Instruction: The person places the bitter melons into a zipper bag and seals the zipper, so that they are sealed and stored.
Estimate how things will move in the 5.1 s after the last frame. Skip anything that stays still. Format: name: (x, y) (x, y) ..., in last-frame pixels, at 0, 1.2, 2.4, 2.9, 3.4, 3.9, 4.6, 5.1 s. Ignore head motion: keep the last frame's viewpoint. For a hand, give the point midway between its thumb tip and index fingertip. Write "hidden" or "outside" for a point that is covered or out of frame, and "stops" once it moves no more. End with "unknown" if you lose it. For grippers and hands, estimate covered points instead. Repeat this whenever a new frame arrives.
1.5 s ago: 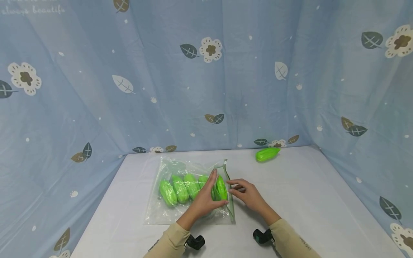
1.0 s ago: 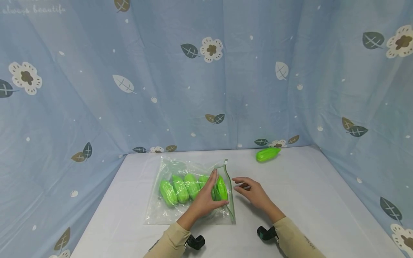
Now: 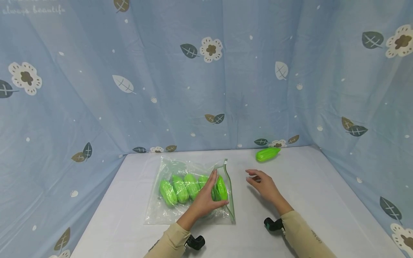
green bitter melon: (267, 155) (267, 155) (265, 155) (263, 156) (261, 160) (261, 165) (259, 173) (257, 180)
right hand: (246, 176) (263, 160) (262, 155) (260, 157) (259, 161) (259, 169) (258, 178) (256, 186)

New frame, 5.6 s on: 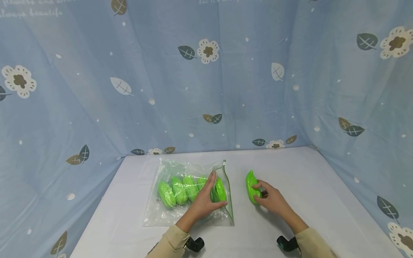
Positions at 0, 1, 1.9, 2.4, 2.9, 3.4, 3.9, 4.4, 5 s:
green bitter melon: (253, 188) (251, 190) (251, 190) (247, 189) (242, 190) (237, 191) (234, 190) stops
right hand: (252, 194) (249, 195) (249, 194) (246, 196) (241, 197) (237, 199) (234, 198) (231, 195) (231, 193)

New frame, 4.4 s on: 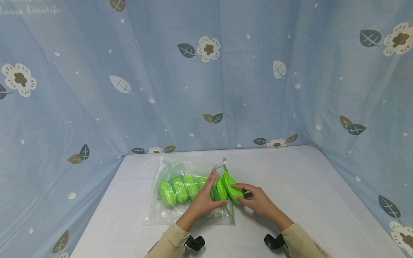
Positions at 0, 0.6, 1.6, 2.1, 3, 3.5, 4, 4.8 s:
green bitter melon: (232, 188) (232, 188) (228, 190) (226, 190) (223, 192) stops
right hand: (232, 194) (232, 192) (227, 192) (225, 192) (222, 193) stops

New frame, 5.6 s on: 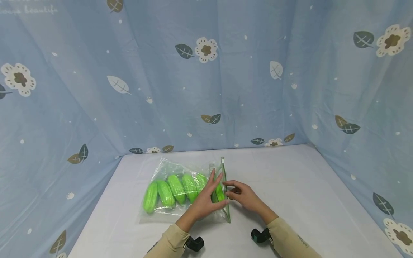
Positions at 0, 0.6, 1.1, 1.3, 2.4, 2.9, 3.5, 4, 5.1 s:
left hand: (223, 188) (217, 181) (213, 175) (211, 172) (216, 160) (219, 157) stops
right hand: (223, 190) (224, 186) (225, 180) (225, 177) (221, 161) (221, 161) (220, 163) (219, 163) (219, 170)

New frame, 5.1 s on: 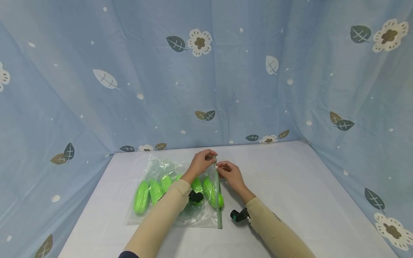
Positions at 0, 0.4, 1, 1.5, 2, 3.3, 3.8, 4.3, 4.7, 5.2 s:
right hand: (214, 168) (214, 169) (214, 175) (215, 182) (215, 188) (217, 198) (217, 204) (218, 208) (218, 213) (220, 217)

